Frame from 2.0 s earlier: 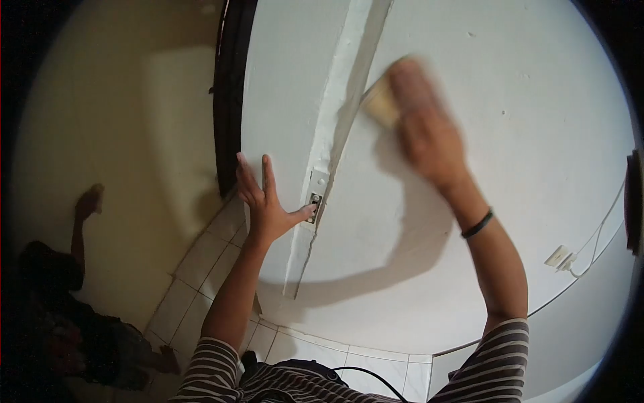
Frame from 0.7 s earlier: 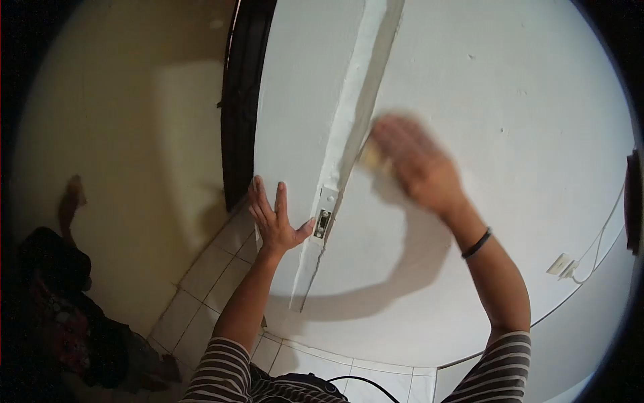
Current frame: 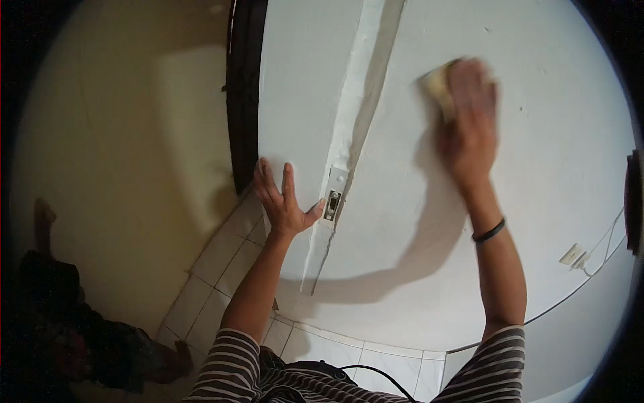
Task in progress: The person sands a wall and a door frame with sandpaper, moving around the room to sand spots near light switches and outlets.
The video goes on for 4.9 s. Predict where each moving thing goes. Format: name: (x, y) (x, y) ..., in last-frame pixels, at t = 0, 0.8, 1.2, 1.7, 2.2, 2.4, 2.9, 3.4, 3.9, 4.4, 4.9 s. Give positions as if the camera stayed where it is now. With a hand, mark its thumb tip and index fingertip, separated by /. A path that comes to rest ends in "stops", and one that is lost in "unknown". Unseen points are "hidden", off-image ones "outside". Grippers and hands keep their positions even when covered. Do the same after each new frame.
folded tan and grey sandpaper: (449, 86) (416, 82) (369, 173) (372, 231) (399, 234) (512, 200) (522, 206) (523, 202) (530, 192) (517, 190) (527, 184)
right hand: (439, 122)/(433, 78) (428, 99)/(412, 60) (379, 192)/(356, 166) (378, 240)/(362, 217) (401, 244)/(396, 224) (495, 209)/(516, 190) (496, 211)/(520, 195) (504, 209)/(530, 195) (504, 199)/(530, 184) (499, 204)/(523, 186) (503, 199)/(528, 180)

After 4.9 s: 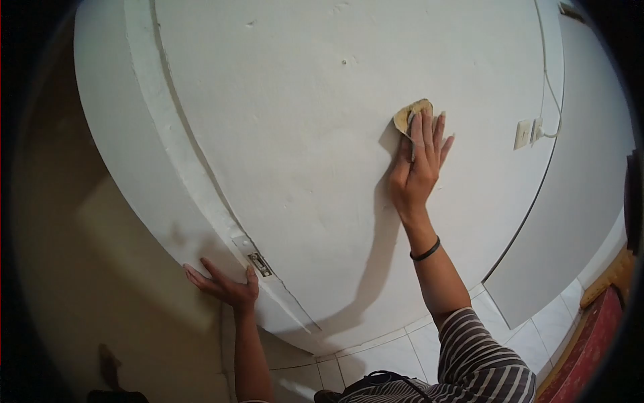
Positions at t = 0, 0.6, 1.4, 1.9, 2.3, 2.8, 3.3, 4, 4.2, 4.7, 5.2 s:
folded tan and grey sandpaper: (414, 120) (287, 198) (377, 133) (361, 142) (298, 178) (284, 161) (233, 182) (208, 111) (209, 128) (188, 128) (145, 147)
right hand: (401, 152)/(411, 117) (309, 211)/(285, 186) (374, 166)/(373, 123) (363, 172)/(352, 133) (310, 199)/(293, 166) (303, 183)/(279, 150) (250, 201)/(215, 181) (231, 123)/(190, 105) (228, 148)/(189, 126) (208, 147)/(176, 123) (164, 176)/(134, 149)

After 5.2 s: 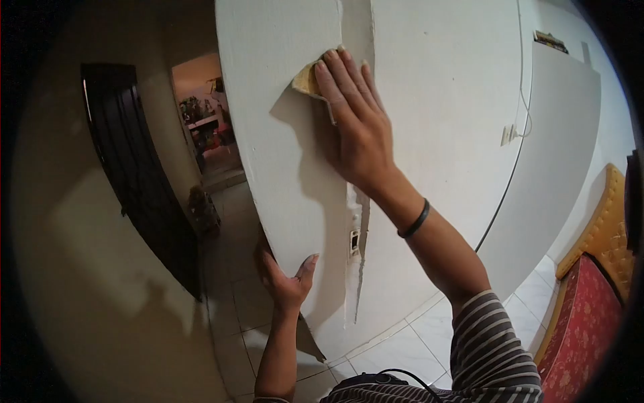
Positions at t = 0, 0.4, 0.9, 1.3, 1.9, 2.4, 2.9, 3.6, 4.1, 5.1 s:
folded tan and grey sandpaper: (317, 80) (283, 100) (229, 109) (236, 17) (340, 280) (432, 354) (494, 314) (580, 312) hidden hidden
left hand: (313, 257)/(271, 238) (312, 256)/(269, 236) (313, 256)/(267, 238) (316, 256)/(267, 235) (302, 272)/(257, 259) (420, 294)/(412, 266) (483, 290)/(481, 269) (516, 311)/(517, 306) (572, 303)/(569, 300) (590, 316)/(584, 315)
right hand: (314, 124)/(312, 74) (291, 130)/(276, 87) (252, 117)/(218, 94) (262, 42)/(235, 20) (348, 288)/(333, 265) (430, 355)/(429, 351) (494, 315)/(491, 313) (561, 209)/(559, 207) unknown

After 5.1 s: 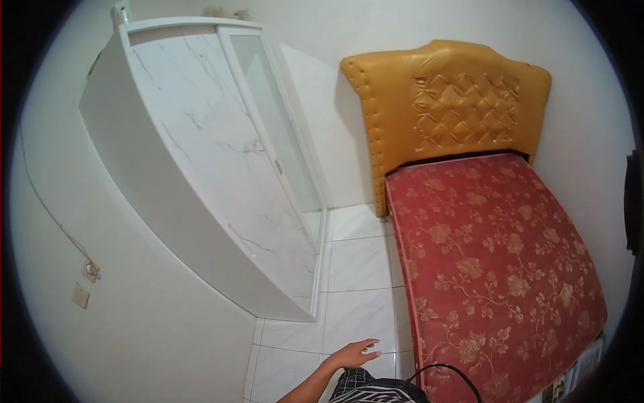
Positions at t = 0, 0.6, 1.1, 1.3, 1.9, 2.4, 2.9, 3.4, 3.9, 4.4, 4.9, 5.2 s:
folded tan and grey sandpaper: hidden hidden (392, 269) (362, 245) (409, 223) (426, 218) (436, 219) (429, 183) (408, 209) (406, 203) (399, 213) (395, 213)
left hand: (380, 355)/(377, 342) (348, 269)/(348, 261) (340, 274)/(341, 263) (349, 261)/(347, 251) (405, 224)/(404, 224) (426, 214)/(425, 215) (434, 219)/(433, 214) (424, 210)/(424, 209) (407, 209)/(406, 211) (407, 203)/(407, 206) (400, 214)/(400, 217) (395, 213)/(394, 215)
right hand: (419, 353)/(414, 352) (400, 205)/(405, 196) (395, 268)/(389, 276) (365, 244)/(362, 255) (414, 224)/(410, 230) (435, 226)/(433, 227) (446, 222)/(444, 225) (455, 149)/(447, 151) (439, 126)/(433, 127) (427, 126)/(419, 129) (419, 127)/(409, 132) (414, 133)/(403, 139)

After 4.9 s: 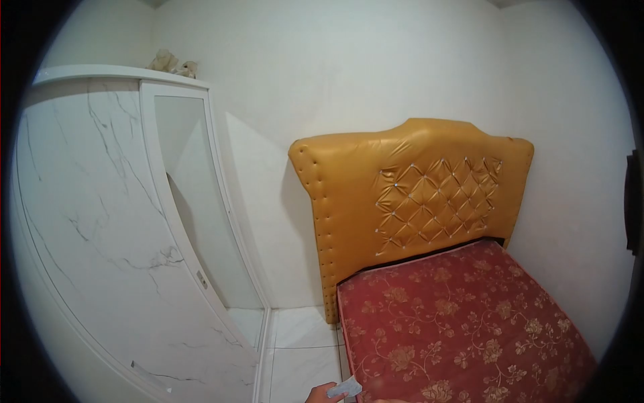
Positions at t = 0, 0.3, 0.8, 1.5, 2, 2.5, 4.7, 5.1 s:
folded tan and grey sandpaper: (345, 389) (338, 389) (281, 379) (274, 393) (272, 392) (272, 401) outside outside
left hand: (346, 391)/(346, 392) (339, 392)/(338, 390) (279, 383)/(278, 379) (268, 397)/(270, 392) (257, 394)/(257, 391) outside/(263, 401) outside outside
right hand: outside outside (284, 354)/(283, 350) (285, 396)/(287, 398) (286, 397)/(291, 397) outside/(291, 402) outside outside

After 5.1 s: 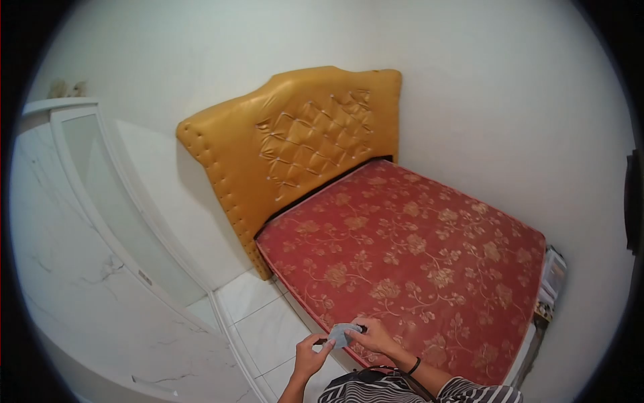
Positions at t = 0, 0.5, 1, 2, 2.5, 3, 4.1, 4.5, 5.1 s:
folded tan and grey sandpaper: (340, 334) (353, 383) outside outside outside outside hidden hidden hidden
left hand: (333, 343)/(329, 339) (344, 387)/(343, 380) outside/(354, 402) outside outside outside unknown
right hand: (347, 332)/(349, 331) (357, 383)/(361, 380) outside outside outside outside unknown

